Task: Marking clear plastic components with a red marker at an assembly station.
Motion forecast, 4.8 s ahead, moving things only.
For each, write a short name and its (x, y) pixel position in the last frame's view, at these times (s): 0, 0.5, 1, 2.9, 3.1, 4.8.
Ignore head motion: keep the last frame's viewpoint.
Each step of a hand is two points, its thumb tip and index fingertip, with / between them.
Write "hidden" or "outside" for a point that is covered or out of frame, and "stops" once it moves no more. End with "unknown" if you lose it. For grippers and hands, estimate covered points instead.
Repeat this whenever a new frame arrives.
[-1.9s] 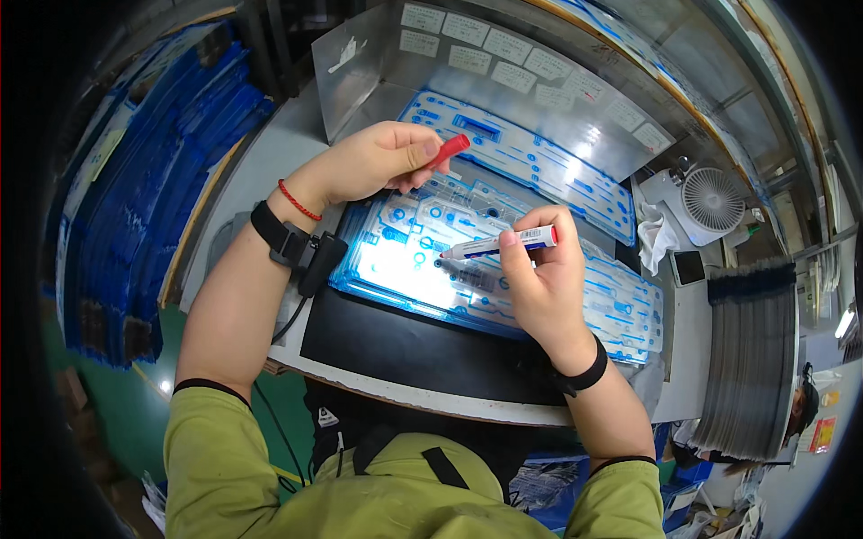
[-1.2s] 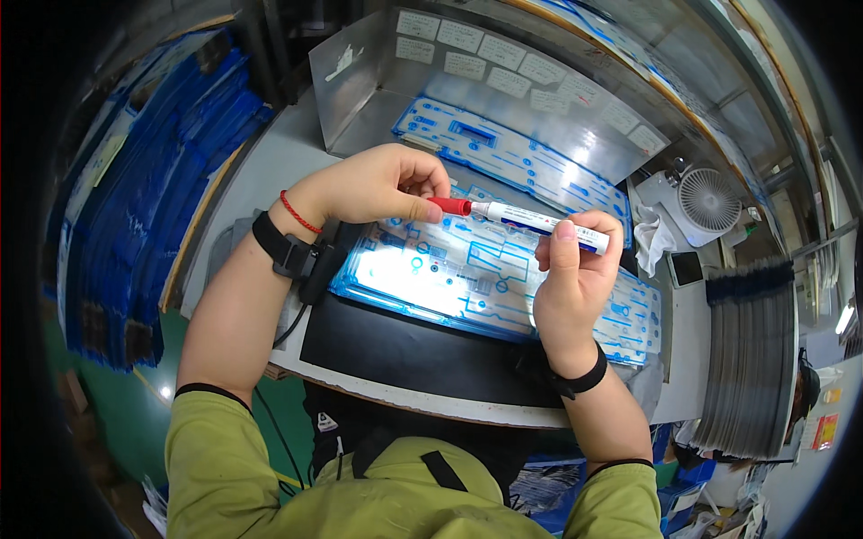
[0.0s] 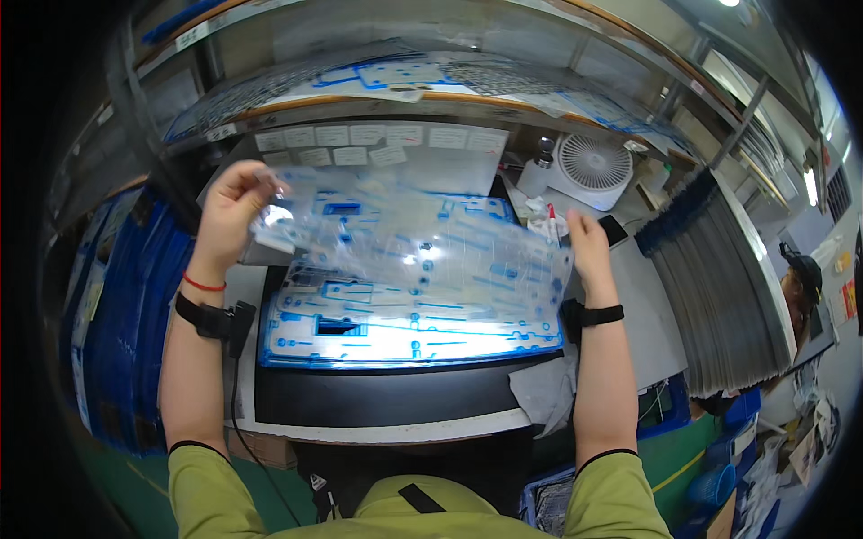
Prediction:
clear plastic sheet with blue print: (415, 245) (578, 90) (585, 94) hidden hidden hidden
clear plastic sheet with blue print: (414, 321) (414, 321) (414, 321) (411, 251) (414, 256) (383, 274)
left hand: (268, 186)/(275, 173) (461, 60)/(466, 58) (513, 54)/(490, 36) (272, 218)/(284, 216) (254, 201)/(260, 199) (239, 263)/(242, 257)
right hand: (567, 216)/(567, 216) (585, 209)/(567, 206) (552, 219)/(545, 217) (545, 239)/(537, 234) (544, 239)/(538, 232) (299, 439)/(294, 416)

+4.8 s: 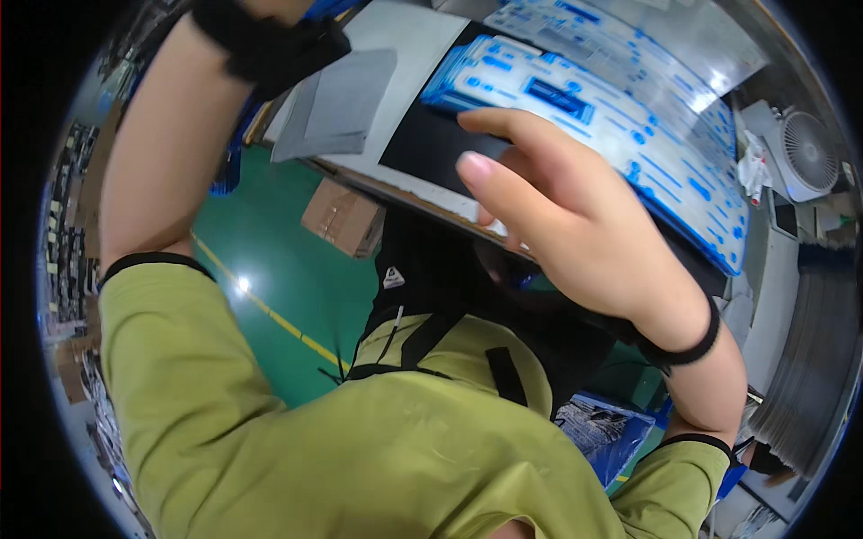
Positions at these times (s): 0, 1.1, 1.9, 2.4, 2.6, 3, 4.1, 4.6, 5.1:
clear plastic sheet with blue print: (627, 70) (627, 70) (627, 70) (627, 70) (627, 70) (627, 70) (621, 80) (638, 62) (655, 62)
left hand: outside (360, 392)/(376, 367) (339, 403)/(345, 387) outside unknown
right hand: (461, 187)/(453, 163) (611, 286)/(604, 222) (613, 290)/(602, 232) (666, 227)/(637, 156) (535, 188)/(519, 122) (485, 162)/(498, 142) (737, 173)/(738, 162) (762, 168)/(753, 167) (758, 162)/(749, 164)

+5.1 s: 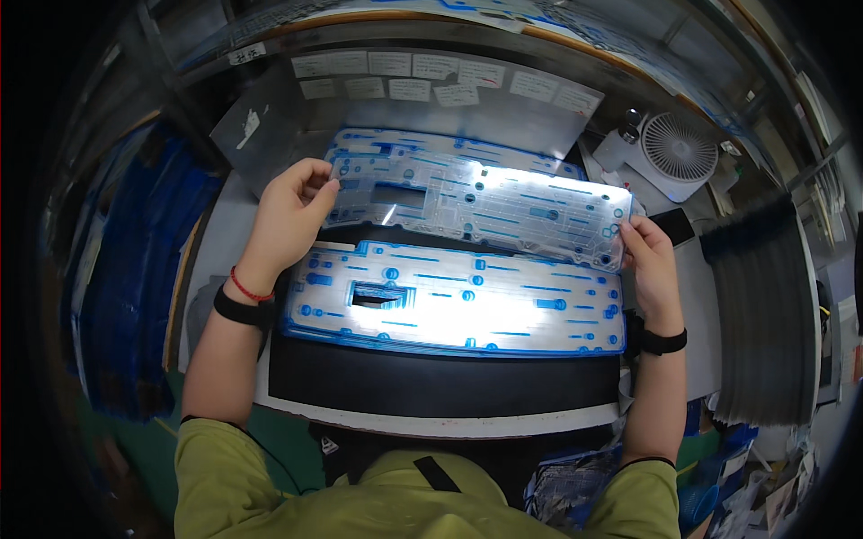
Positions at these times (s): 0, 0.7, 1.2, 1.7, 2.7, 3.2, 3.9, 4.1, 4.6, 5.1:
clear plastic sheet with blue print: (472, 208) (468, 204) (472, 177) (468, 214) (447, 167) (447, 167) (447, 167) (447, 167) (447, 167) hidden
clear plastic sheet with blue print: (465, 296) (465, 296) (465, 296) (465, 296) (464, 296) (455, 263) (462, 220) (460, 213) (474, 214) (475, 196)
left hand: (334, 185)/(336, 179) (303, 161)/(316, 165) (294, 155)/(310, 174) (315, 180)/(325, 151) (297, 162)/(312, 160) (305, 162)/(337, 182) (317, 175)/(332, 172) (313, 173)/(329, 172) (312, 173)/(327, 173) (296, 162)/(313, 163)
right hand: (625, 223)/(615, 231) (631, 225)/(622, 233) (649, 221)/(632, 228) (624, 240)/(629, 210) (594, 282)/(590, 267) (609, 259)/(609, 247) (632, 228)/(624, 225) (640, 223)/(629, 229) (643, 222)/(632, 227) (654, 220)/(639, 225)

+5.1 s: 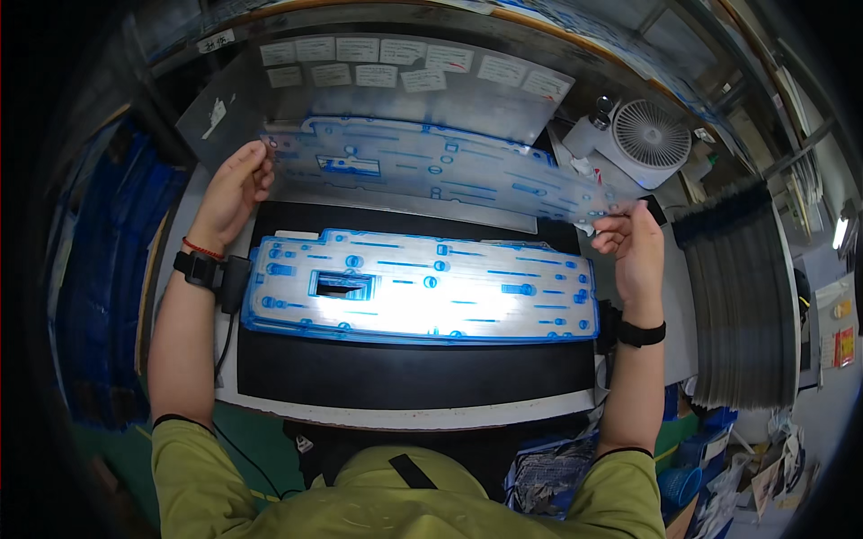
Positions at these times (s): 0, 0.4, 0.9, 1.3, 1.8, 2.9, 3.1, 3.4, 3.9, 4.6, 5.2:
clear plastic sheet with blue print: (438, 175) (439, 197) (435, 139) stops
clear plastic sheet with blue print: (427, 284) (427, 284) (427, 284) (430, 282) (417, 314) (419, 250) (429, 223) (436, 223) (429, 206) (440, 194) (432, 194)
stack of blue-printed plastic sheets: (427, 291) (427, 291) (427, 291) (428, 291) (416, 321) stops
left hand: (261, 150)/(278, 150) (281, 165)/(294, 161) (265, 149)/(274, 147) (285, 167)/(297, 169) (283, 184)/(294, 183) (259, 147)/(291, 161) (259, 146)/(299, 170) (265, 151)/(302, 171) (280, 170)/(290, 171) (264, 156)/(273, 168) (276, 168)/(285, 165)
right hand: (627, 205)/(612, 210) (597, 220)/(599, 195) (569, 245)/(561, 229) (558, 278)/(550, 253) (545, 302)/(531, 248) (567, 255)/(567, 236) (571, 247)/(571, 229) (574, 245)/(574, 227) (605, 214)/(594, 214) (622, 208)/(609, 219) (595, 219)/(591, 203)

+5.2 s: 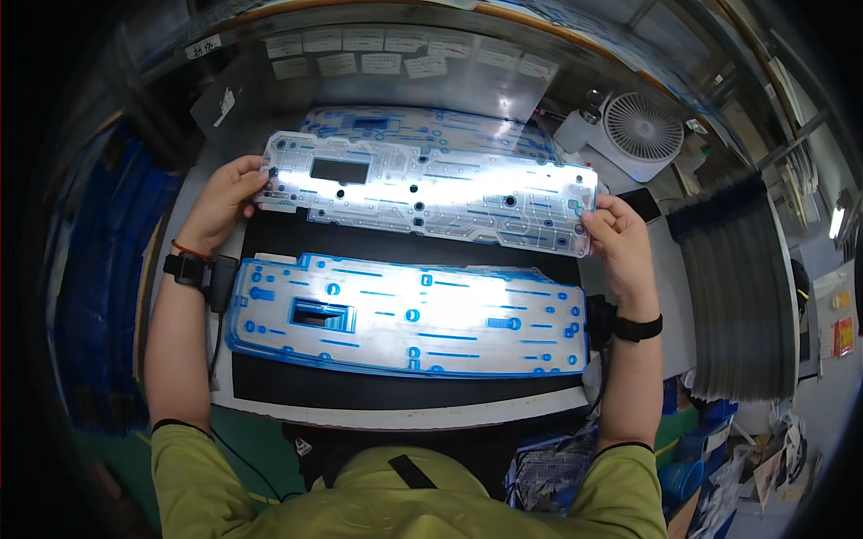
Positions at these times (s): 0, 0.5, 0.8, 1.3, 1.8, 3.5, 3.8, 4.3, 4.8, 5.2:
clear plastic sheet with blue print: (421, 193) (409, 202) (410, 195) (410, 193) (439, 205) (425, 133) stops
clear plastic sheet with blue print: (411, 315) (411, 315) (411, 315) (411, 315) (411, 315) (434, 233) (430, 206) (425, 204) (435, 184) (430, 189)
left hand: (266, 171)/(275, 168) (246, 164)/(252, 155) (245, 163)/(252, 152) (246, 163)/(253, 148) (279, 189)/(292, 184) (282, 199)/(296, 191) (276, 176)/(288, 177) (270, 167)/(279, 174) (252, 155)/(264, 163) (273, 175)/(283, 167)
right hand: (586, 213)/(581, 197) (596, 231)/(591, 222) (594, 235)/(586, 226) (598, 236)/(589, 228) (600, 221)/(594, 214) (583, 231)/(586, 206) (595, 221)/(586, 207) (605, 216)/(595, 227) (615, 211)/(603, 216) (594, 226)/(590, 214)

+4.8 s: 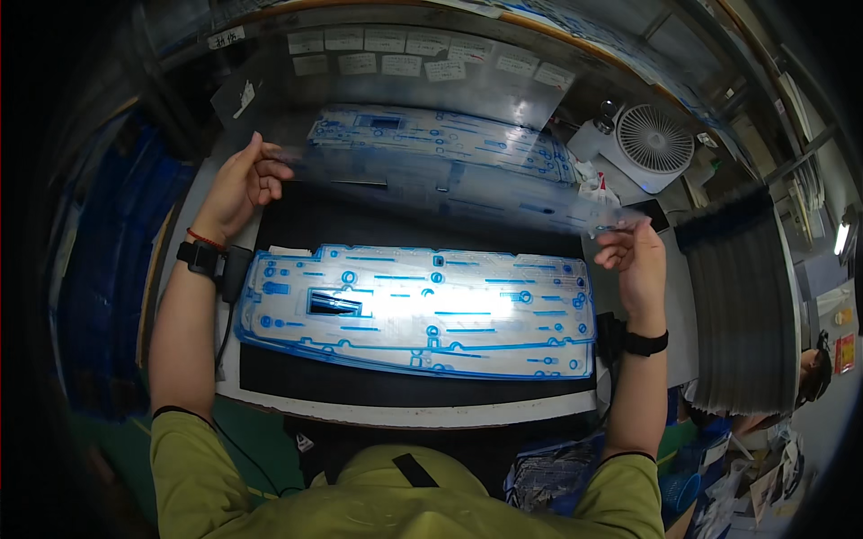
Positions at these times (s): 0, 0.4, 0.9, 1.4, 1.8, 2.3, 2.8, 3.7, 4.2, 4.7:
clear plastic sheet with blue print: (452, 186) (446, 191) (425, 195) (425, 199) (440, 135) stops
clear plastic sheet with blue print: (427, 295) (427, 295) (427, 297) (434, 273) (439, 260) (452, 229) (445, 201) (443, 205) (433, 200) (428, 172)
clear plastic sheet with blue print: hidden hidden hidden hidden hidden (430, 301) (430, 301) (430, 301) (432, 295) (441, 242)
left hand: (270, 148)/(282, 156) (290, 169)/(299, 161) (293, 175)/(301, 161) (291, 176)/(298, 162) (279, 144)/(294, 140) (299, 192)/(310, 188) (294, 165)/(301, 173) (293, 169)/(301, 167) (294, 171)/(301, 170) (287, 162)/(296, 158)
right hand: (626, 220)/(614, 225) (605, 234)/(601, 222) (568, 287)/(564, 252) (586, 261)/(587, 236) (590, 254)/(592, 229) (593, 241)/(595, 221) (616, 224)/(606, 230) (604, 233)/(612, 199) (570, 280)/(566, 254) (587, 254)/(589, 236)

